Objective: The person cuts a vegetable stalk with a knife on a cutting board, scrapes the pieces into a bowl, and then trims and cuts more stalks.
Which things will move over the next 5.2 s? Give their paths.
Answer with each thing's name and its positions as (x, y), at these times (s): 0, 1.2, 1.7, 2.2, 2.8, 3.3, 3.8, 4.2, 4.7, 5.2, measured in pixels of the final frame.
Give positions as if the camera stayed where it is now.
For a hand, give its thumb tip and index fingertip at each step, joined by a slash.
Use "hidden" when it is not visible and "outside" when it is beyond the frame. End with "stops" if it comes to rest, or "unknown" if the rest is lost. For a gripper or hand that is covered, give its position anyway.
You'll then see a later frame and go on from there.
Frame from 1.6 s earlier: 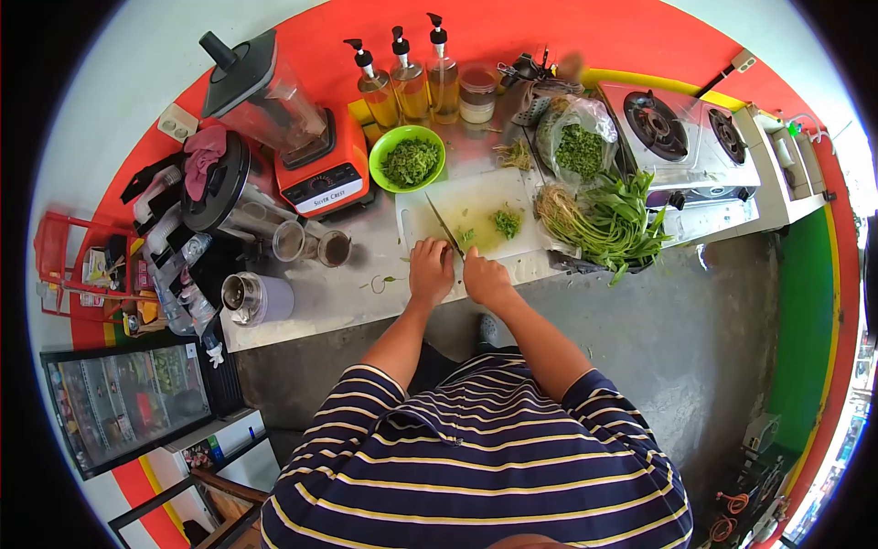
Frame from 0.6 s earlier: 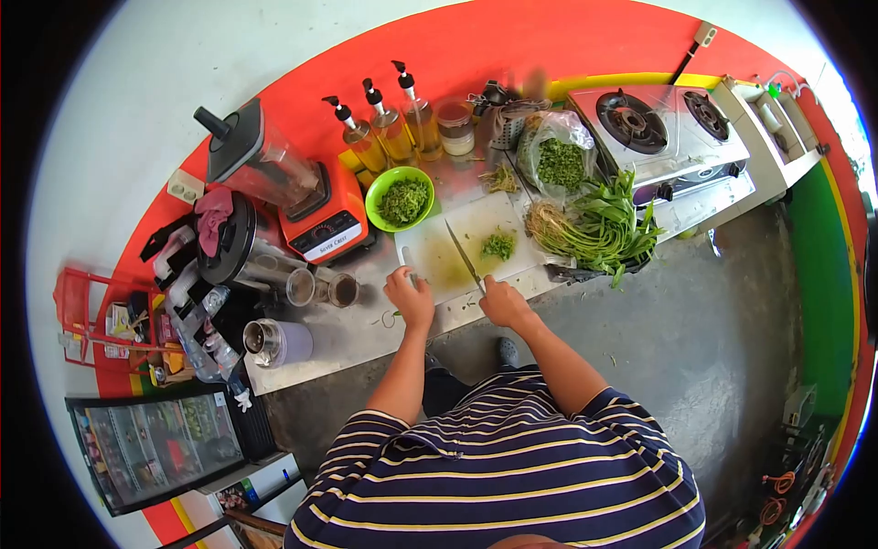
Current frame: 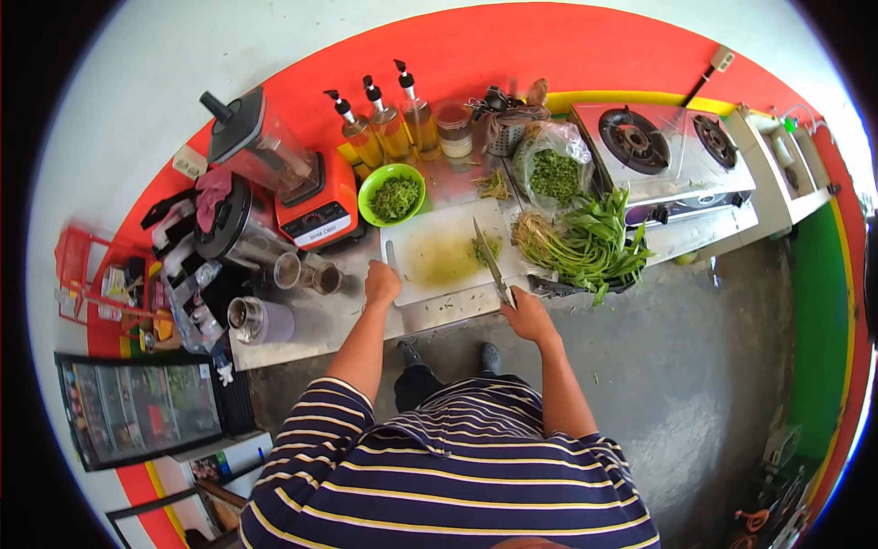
kitchen knife: (492, 264) (498, 205) (433, 179) (428, 185) (417, 188) (416, 197) (425, 175) (482, 198) (480, 242) (473, 244)
white cutting board: (450, 251) (422, 243) (377, 233) (379, 234) (385, 239) (386, 244) (380, 254) (427, 254) (420, 269) (422, 270)
pile of chopped greens: (486, 250) (477, 203) (408, 183) (403, 192) hidden hidden hidden hidden hidden hidden
left hand: (391, 265)/(379, 265) (401, 290)/(403, 268) (396, 269)/(380, 254) (407, 247)/(386, 242) (406, 239)/(390, 237) (406, 253)/(388, 249) (379, 292)/(365, 279) (390, 288)/(397, 280) (383, 286)/(393, 285) (385, 287)/(381, 281)
right hand: (505, 303)/(512, 298) (519, 245)/(521, 238) (470, 191)/(473, 183) (453, 176)/(453, 172) (435, 174)/(431, 172) (439, 181)/(439, 177) (455, 180)/(460, 185) (504, 206)/(509, 220) (493, 256)/(500, 258) (479, 277)/(490, 265)

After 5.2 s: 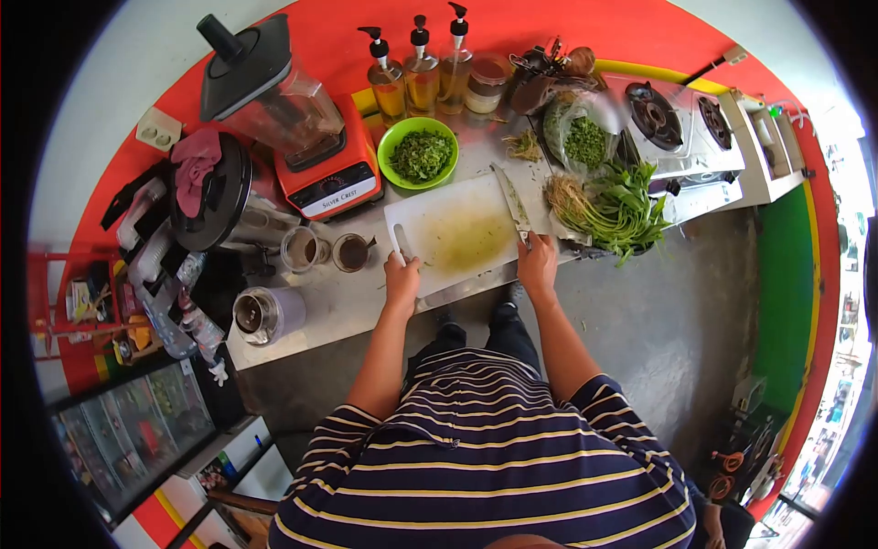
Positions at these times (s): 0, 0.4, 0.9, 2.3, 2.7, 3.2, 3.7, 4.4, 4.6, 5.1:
kitchen knife: (516, 209) (516, 208) (528, 232) (528, 232) (528, 232) (528, 232) (520, 215) (537, 212) (512, 222) (476, 213)
leafy green stalk: hidden hidden hidden (635, 201) (626, 177) (467, 196) (460, 210) (491, 198) (492, 215) (480, 237)
stalk's root end: hidden hidden hidden (635, 176) (622, 127) (452, 159) (457, 163) (509, 158) (516, 173) (503, 202)
left hand: (416, 256)/(406, 249) (419, 255)/(414, 247) (507, 215)/(505, 204) (640, 195)/(646, 180) (633, 183)/(627, 176) (481, 201)/(483, 200) (467, 213)/(470, 197) (485, 198)/(493, 198) (485, 205)/(492, 207) (475, 220)/(482, 220)
right hand: (523, 242)/(531, 230) (521, 242)/(528, 235) (571, 227)/(572, 216) (634, 215)/(634, 206) (633, 197)/(631, 186) (526, 215)/(527, 204) (517, 237)/(531, 222) (541, 214)/(530, 194) (516, 225)/(505, 192) (491, 236)/(479, 207)

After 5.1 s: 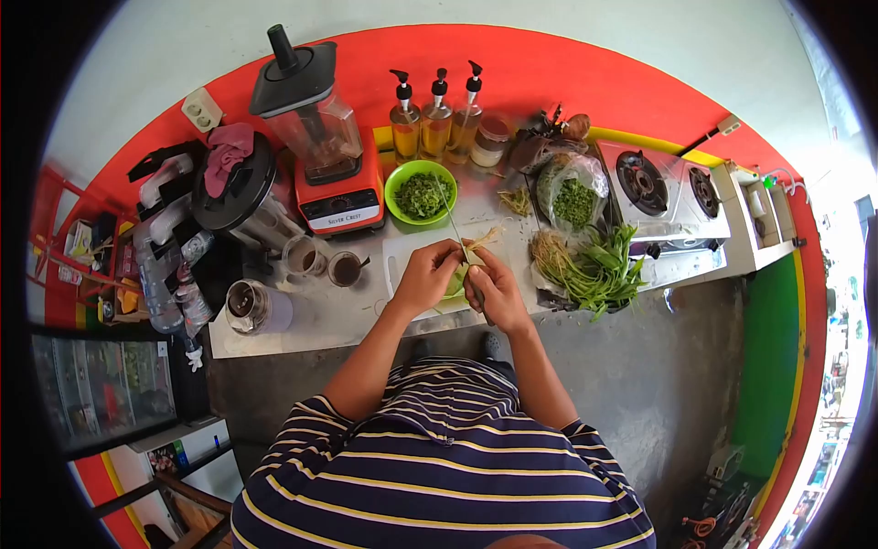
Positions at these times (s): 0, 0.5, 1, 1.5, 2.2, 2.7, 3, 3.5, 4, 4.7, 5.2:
kitchen knife: (460, 243) (488, 228) (507, 194) (509, 192) (519, 196) (531, 201) (528, 206) (493, 219) (522, 241) (505, 242) (485, 253)
leafy green stalk: (461, 266) (485, 273) (488, 260) (488, 251) (483, 242) (471, 250) (471, 248) (465, 255) (491, 268) (483, 245) (485, 258)
stalk's root end: (486, 239) (503, 252) (519, 223) (523, 218) (528, 200) hidden hidden hidden hidden hidden hidden
left hand: (459, 251)/(465, 253) (490, 248)/(493, 247) (510, 214)/(506, 217) (509, 210)/(503, 214) (492, 208)/(496, 202) (452, 223)/(448, 215) (438, 228)/(437, 221) (435, 249)/(430, 242) (459, 281)/(459, 270) (476, 267)/(477, 255) (471, 276)/(478, 262)
right hand: (470, 265)/(464, 240) (497, 259)/(491, 248) (521, 220)/(522, 204) (523, 220)/(523, 200) (523, 200)/(515, 207) (535, 201)/(528, 214) (537, 218)/(525, 229) (482, 259)/(486, 251) (499, 259)/(497, 257) (509, 269)/(500, 256) (500, 278)/(498, 242)

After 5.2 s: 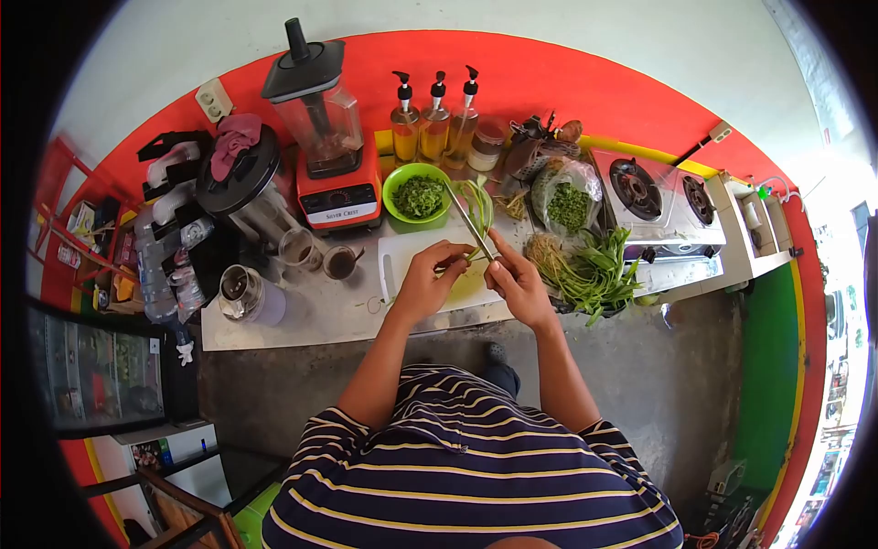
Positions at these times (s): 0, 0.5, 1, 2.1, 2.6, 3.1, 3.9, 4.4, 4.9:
kitchen knife: (477, 236) (447, 249) (470, 243) (464, 265) (465, 258) (423, 253) (415, 244) (417, 270) (427, 278)
leafy green stalk: (477, 244) (451, 262) (420, 260) (419, 255) (461, 256) (444, 247) (430, 255) (329, 281) (347, 274)
left hand: (463, 262)/(471, 249) (441, 273)/(448, 264) (413, 268)/(418, 257) (409, 263)/(418, 257) (443, 269)/(454, 266) (426, 262)/(435, 260) (413, 269)/(423, 268) (323, 296)/(332, 290) (347, 294)/(349, 283)
right hand: (492, 262)/(490, 229) (463, 273)/(454, 251) (476, 254)/(465, 267) (479, 273)/(461, 274) (478, 270)/(461, 255) (443, 274)/(450, 245) (438, 267)/(440, 248) (416, 261)/(415, 258) (431, 276)/(429, 279)

